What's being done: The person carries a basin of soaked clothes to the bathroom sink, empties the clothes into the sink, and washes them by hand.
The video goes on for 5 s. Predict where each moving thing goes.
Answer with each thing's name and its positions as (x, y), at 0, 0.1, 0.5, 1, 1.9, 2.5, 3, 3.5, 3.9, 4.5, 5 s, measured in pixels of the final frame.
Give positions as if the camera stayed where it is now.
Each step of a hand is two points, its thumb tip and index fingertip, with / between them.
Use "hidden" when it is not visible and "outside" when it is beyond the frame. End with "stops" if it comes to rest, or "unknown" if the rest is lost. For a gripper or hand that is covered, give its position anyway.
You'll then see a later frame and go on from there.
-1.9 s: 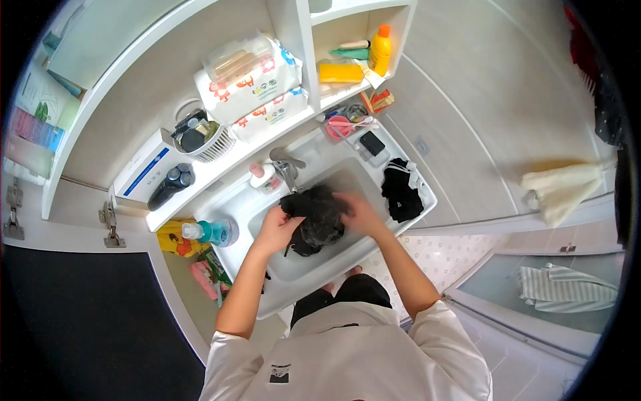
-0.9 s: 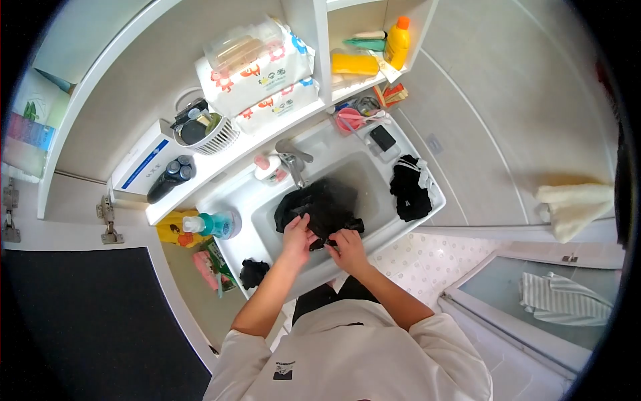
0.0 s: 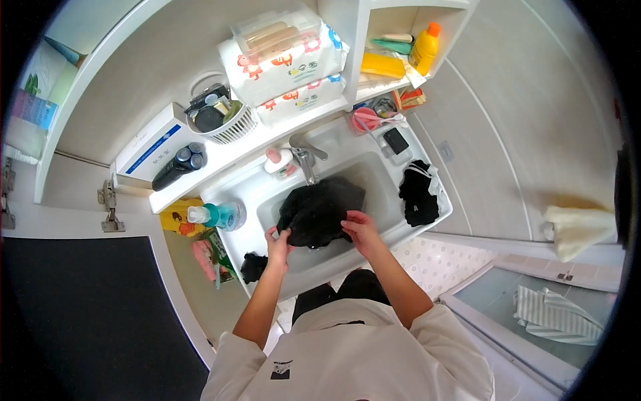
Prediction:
wet black garment: (319, 219) (320, 219) (331, 216) (331, 216) (341, 217) (343, 218) (338, 210) (340, 204) (353, 195) (350, 201) (350, 202)
left hand: (288, 229)/(286, 224) (292, 229)/(282, 220) (329, 224)/(322, 226) (310, 202)/(316, 202) (331, 221)/(326, 207) (316, 195)/(329, 201) (319, 220)/(307, 204) (335, 220)/(326, 209) (355, 219)/(348, 191) (353, 206)/(343, 190) (336, 211)/(334, 210)
right hand: (343, 223)/(343, 214) (343, 224)/(344, 214) (352, 219)/(358, 219) (351, 213)/(359, 209) (368, 208)/(366, 201) (384, 201)/(378, 200) (372, 202)/(378, 188) (336, 225)/(338, 204) (365, 207)/(369, 182) (350, 192)/(354, 189) (372, 191)/(368, 197)

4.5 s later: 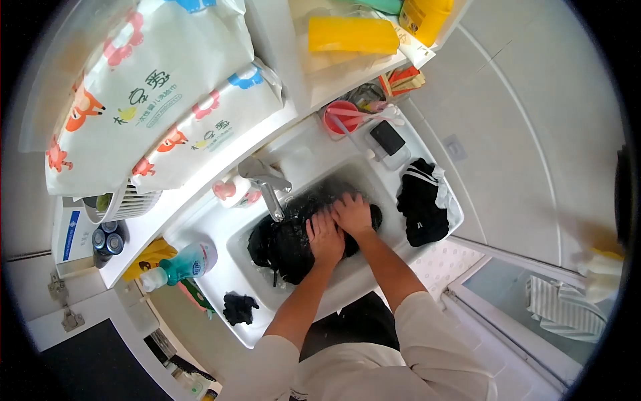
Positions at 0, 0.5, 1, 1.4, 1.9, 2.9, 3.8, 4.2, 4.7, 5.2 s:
wet black garment: (335, 221) (335, 224) (338, 244) (331, 248) (316, 262) (315, 251) (308, 265) (322, 253) (319, 253) (436, 201)
left hand: (340, 227)/(326, 208) (318, 243)/(316, 236) (326, 252)/(313, 234) (334, 234)/(320, 234) (290, 229)/(305, 234) (291, 231)/(288, 235) (272, 260)/(293, 249) (318, 262)/(302, 252) (291, 249)/(294, 245) (437, 205)/(429, 198)
right hand: (334, 210)/(339, 205) (361, 208)/(358, 215) (364, 224)/(340, 221) (338, 233)/(325, 229) (351, 232)/(337, 228) (324, 234)/(320, 228) (348, 234)/(322, 234) (325, 235)/(308, 232) (324, 244)/(329, 239) (467, 196)/(468, 183)

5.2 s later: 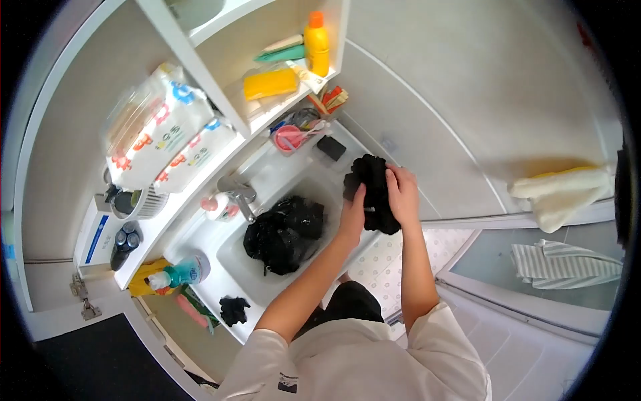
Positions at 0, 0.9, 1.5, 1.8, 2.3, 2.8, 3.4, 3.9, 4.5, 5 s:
wet black garment with drawstring: (282, 234) (275, 234) (258, 242) (253, 246) (265, 243) (236, 266) (243, 272) (258, 256) (259, 256) (265, 258)
left hand: (361, 185)/(361, 183) (281, 260)/(258, 246) (250, 265)/(244, 249) (228, 274)/(221, 254) (241, 255)/(241, 261) (191, 272)/(197, 272) (185, 264)/(194, 264) (275, 259)/(266, 249) (241, 248)/(235, 242) (265, 238)/(262, 246)
right hand: (386, 174)/(388, 164) (344, 216)/(348, 198) (313, 233)/(313, 223) (312, 214)/(318, 205) (308, 230)/(313, 222) (315, 209)/(313, 203) (325, 190)/(328, 196) (281, 272)/(275, 269) (276, 218)/(280, 219) (274, 240)/(263, 242)

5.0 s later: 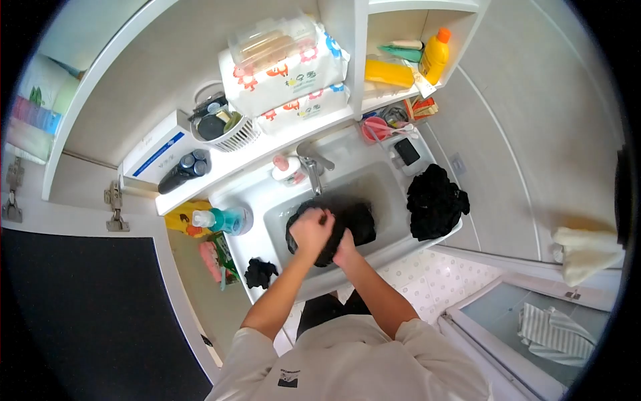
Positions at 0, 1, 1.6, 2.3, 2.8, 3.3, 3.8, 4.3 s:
wet black garment with drawstring: (332, 229) (327, 231) (328, 225) (304, 236) (323, 230) (334, 227) (342, 221) (312, 239)
left hand: (329, 212)/(323, 218) (310, 209)/(305, 217) (316, 218)/(309, 211) (260, 216)/(275, 218) (285, 233)/(283, 231) (326, 254)/(319, 218) (320, 231)/(317, 224) (303, 233)/(316, 217)
right hand: (333, 217)/(322, 216) (330, 218)/(323, 223) (326, 248)/(321, 236) (318, 244)/(323, 224) (342, 231)/(331, 210) (341, 236)/(335, 223) (332, 233)/(335, 221) (332, 247)/(324, 220)

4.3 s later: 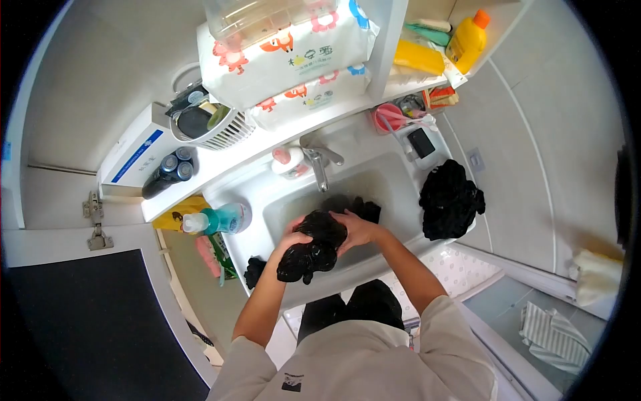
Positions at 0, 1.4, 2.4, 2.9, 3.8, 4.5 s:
wet black garment with drawstring: (317, 242) (332, 236) (328, 243) (336, 236) (335, 224) (328, 235)
left hand: (308, 238)/(322, 219) (334, 221)/(330, 221) (323, 220)/(319, 220) (332, 251)/(331, 207) (309, 225)/(309, 195) (326, 201)/(318, 212)
right hand: (339, 247)/(330, 218) (337, 213)/(331, 217) (327, 219)/(322, 228) (337, 206)/(323, 217) (354, 209)/(337, 208) (335, 219)/(328, 216)

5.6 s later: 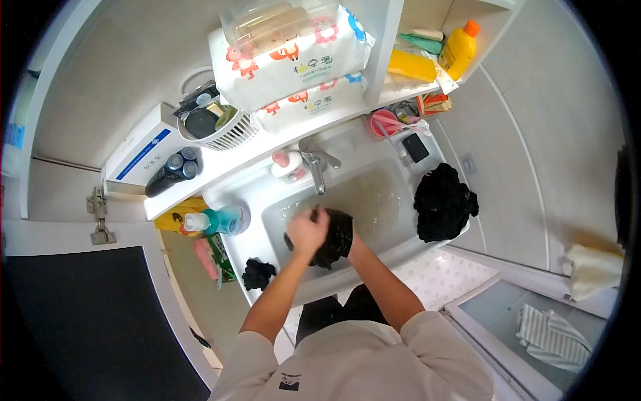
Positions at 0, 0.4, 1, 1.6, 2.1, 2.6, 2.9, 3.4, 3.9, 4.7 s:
wet black garment with drawstring: (330, 237) (332, 228) (320, 235) (325, 239) (317, 236) (320, 235) (324, 236) (324, 233) (327, 228) (299, 247)
left hand: (322, 208)/(315, 213) (308, 222)/(301, 210) (342, 225)/(335, 228) (300, 210)/(300, 214) (319, 240)/(313, 221) (324, 223)/(318, 214) (322, 214)/(317, 217) (329, 252)/(322, 218) (324, 235)/(320, 205) (293, 254)/(284, 244)
right hand: (333, 214)/(321, 216) (361, 205)/(348, 205) (341, 208)/(330, 214) (342, 210)/(335, 215) (328, 236)/(327, 216) (331, 221)/(336, 215) (333, 215)/(337, 213) (338, 243)/(331, 216) (336, 221)/(338, 208) (340, 229)/(338, 220)

